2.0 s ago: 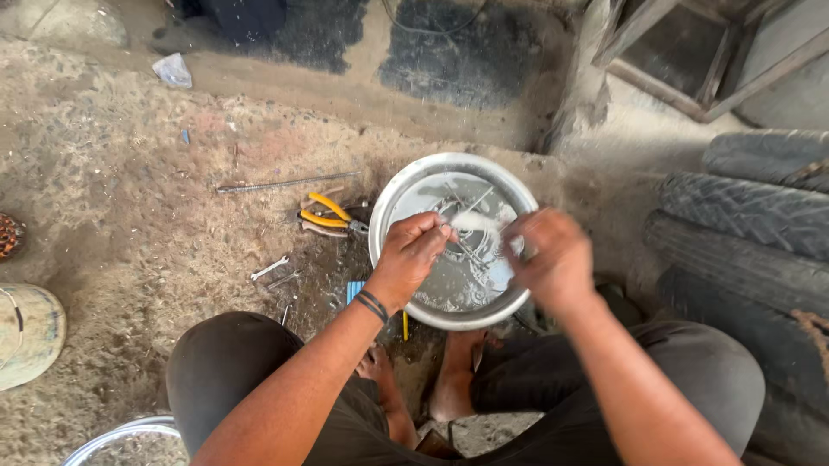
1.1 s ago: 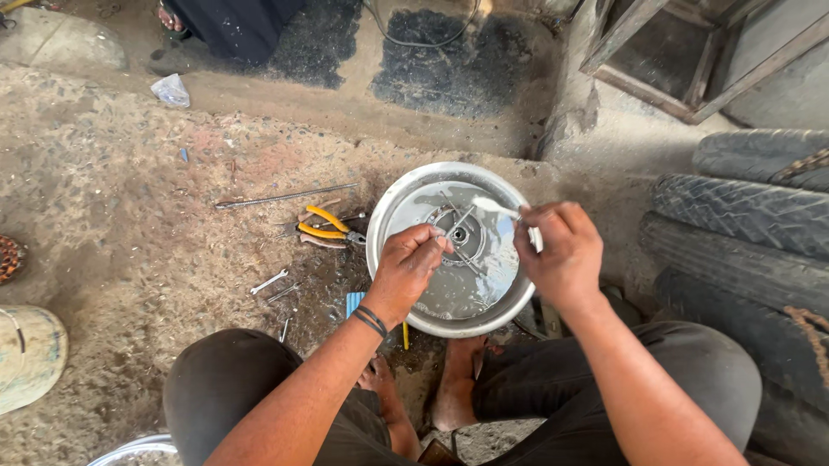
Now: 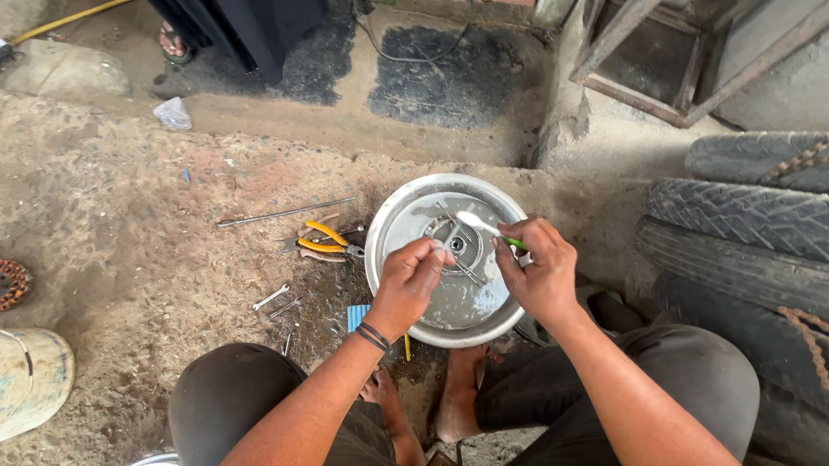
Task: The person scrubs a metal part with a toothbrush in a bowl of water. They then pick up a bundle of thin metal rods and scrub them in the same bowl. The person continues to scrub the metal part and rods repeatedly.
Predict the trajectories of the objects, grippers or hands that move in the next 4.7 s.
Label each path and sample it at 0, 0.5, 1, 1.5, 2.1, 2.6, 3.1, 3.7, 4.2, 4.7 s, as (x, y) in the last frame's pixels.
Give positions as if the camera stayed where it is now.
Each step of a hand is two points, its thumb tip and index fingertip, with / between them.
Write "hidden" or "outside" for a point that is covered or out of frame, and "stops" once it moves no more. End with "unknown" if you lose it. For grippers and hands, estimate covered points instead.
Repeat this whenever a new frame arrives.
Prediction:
white and green toothbrush: (499, 234) (475, 253) (504, 227) (501, 228) (475, 247) (487, 239) (500, 225) (494, 229) (502, 226) (488, 235)
right hand: (501, 242)/(510, 238) (480, 263)/(488, 258) (504, 235)/(512, 228) (504, 232)/(508, 230) (483, 254)/(484, 250) (491, 246)/(496, 242) (505, 230)/(507, 225) (496, 235)/(502, 236) (504, 234)/(511, 232) (502, 248)/(498, 242)

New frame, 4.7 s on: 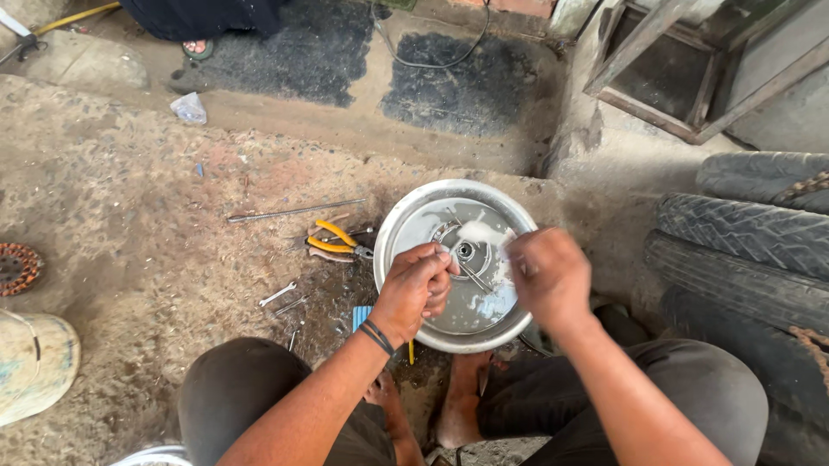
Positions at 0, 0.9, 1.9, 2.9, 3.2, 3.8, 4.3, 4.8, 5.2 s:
white and green toothbrush: (503, 242) (513, 232) (514, 232) (494, 258) (482, 262) (507, 254) (518, 241) (491, 263) (544, 230)
thin metal spoke rod: (455, 251) (460, 241) (455, 240) (462, 237) (458, 237) (463, 259) (459, 222) (476, 231) (498, 239)
left hand: (443, 257)/(449, 272) (446, 256)/(456, 269) (443, 258)/(449, 269) (449, 256)/(435, 264) (450, 254)/(433, 265) (441, 249)/(435, 259) (452, 256)/(461, 268) (459, 267)/(465, 277) (484, 265)/(485, 264)
right hand: (515, 256)/(513, 249) (513, 235)/(523, 239) (522, 243)/(529, 239) (498, 262)/(502, 263) (491, 275)/(492, 267) (493, 271)/(496, 267) (520, 251)/(512, 247) (503, 280)/(493, 255) (554, 249)/(545, 236)

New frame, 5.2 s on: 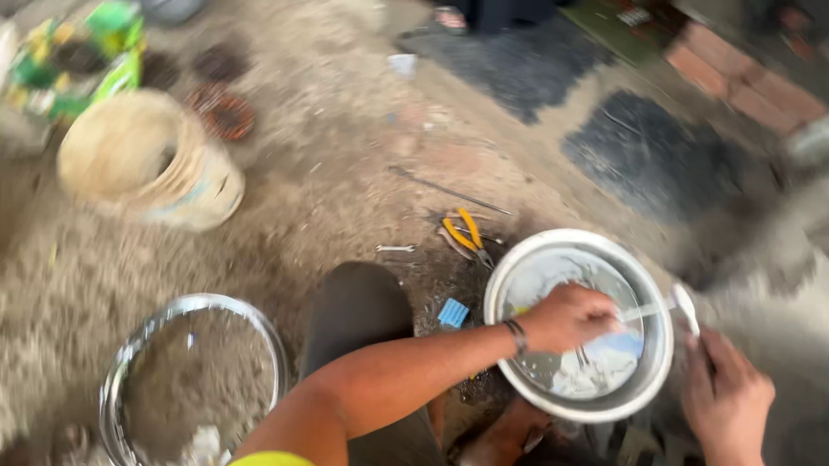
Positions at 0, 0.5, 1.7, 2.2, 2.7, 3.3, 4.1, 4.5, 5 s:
white and green toothbrush: (694, 329) hidden hidden (615, 338) (649, 328) (643, 323) (633, 329) (632, 330) (604, 331)
thin metal spoke rod: (644, 311) (676, 303) hidden (616, 301) (613, 308) (610, 304) (614, 290) (612, 295) (608, 288)
left hand: (616, 326)/(615, 326) (643, 323)/(627, 320) (593, 268)/(579, 270) (592, 318)/(581, 318) (593, 320)/(582, 321) (588, 313)/(578, 314) (589, 306)/(577, 309) stops
right hand: (697, 352)/(692, 335) (646, 340)/(648, 326) (666, 305)/(661, 286) (620, 350)/(614, 334) (643, 334)/(644, 337) (638, 335)/(633, 330) (626, 333)/(627, 329) (627, 339)/(623, 331) (596, 337)/(599, 334)

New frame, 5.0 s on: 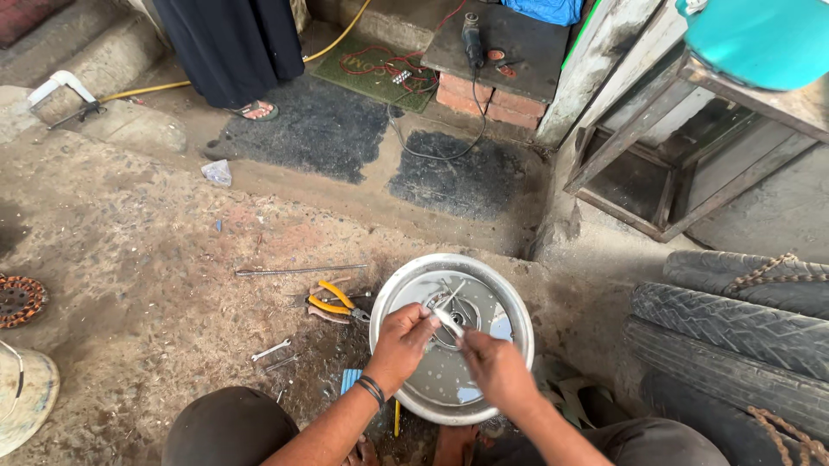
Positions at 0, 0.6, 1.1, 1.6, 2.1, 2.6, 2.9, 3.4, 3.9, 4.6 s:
white and green toothbrush: (461, 335) (484, 318) (486, 320) (467, 336) (474, 329) (482, 323) (482, 321) (482, 314) (493, 309) (511, 302)
left hand: (437, 319)/(435, 330) (436, 320)/(438, 333) (440, 329)/(435, 333) (437, 326)/(432, 330) (447, 328)/(438, 337) (439, 325)/(442, 337) (442, 329)/(437, 342) (438, 313)/(447, 330) (442, 307)/(453, 324) (447, 321)/(454, 324)
right hand: (457, 344)/(460, 340) (480, 325)/(484, 323) (484, 327)/(485, 326) (468, 347)/(466, 341) (470, 341)/(465, 334) (481, 334)/(483, 335) (480, 330)/(481, 323) (479, 329)/(479, 327) (490, 315)/(488, 319) (505, 314)/(501, 304)

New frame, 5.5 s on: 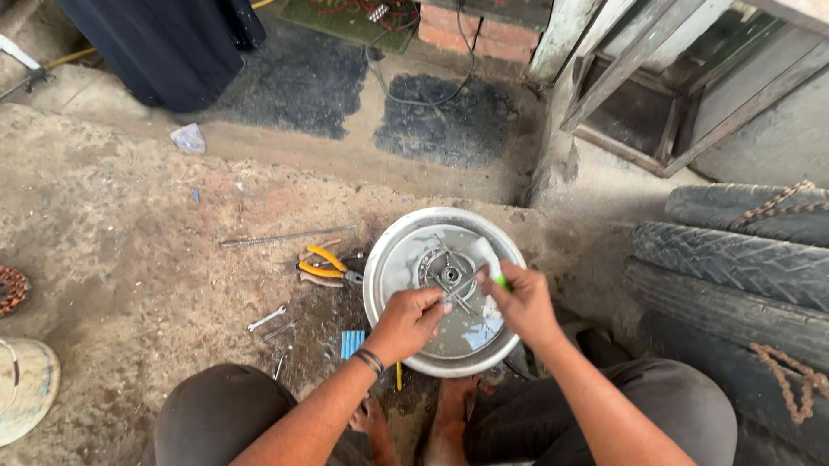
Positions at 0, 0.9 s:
white and green toothbrush: (497, 273) (491, 296)
left hand: (450, 306)/(441, 313) (452, 311)/(458, 317)
right hand: (476, 280)/(478, 278) (494, 273)/(506, 292)

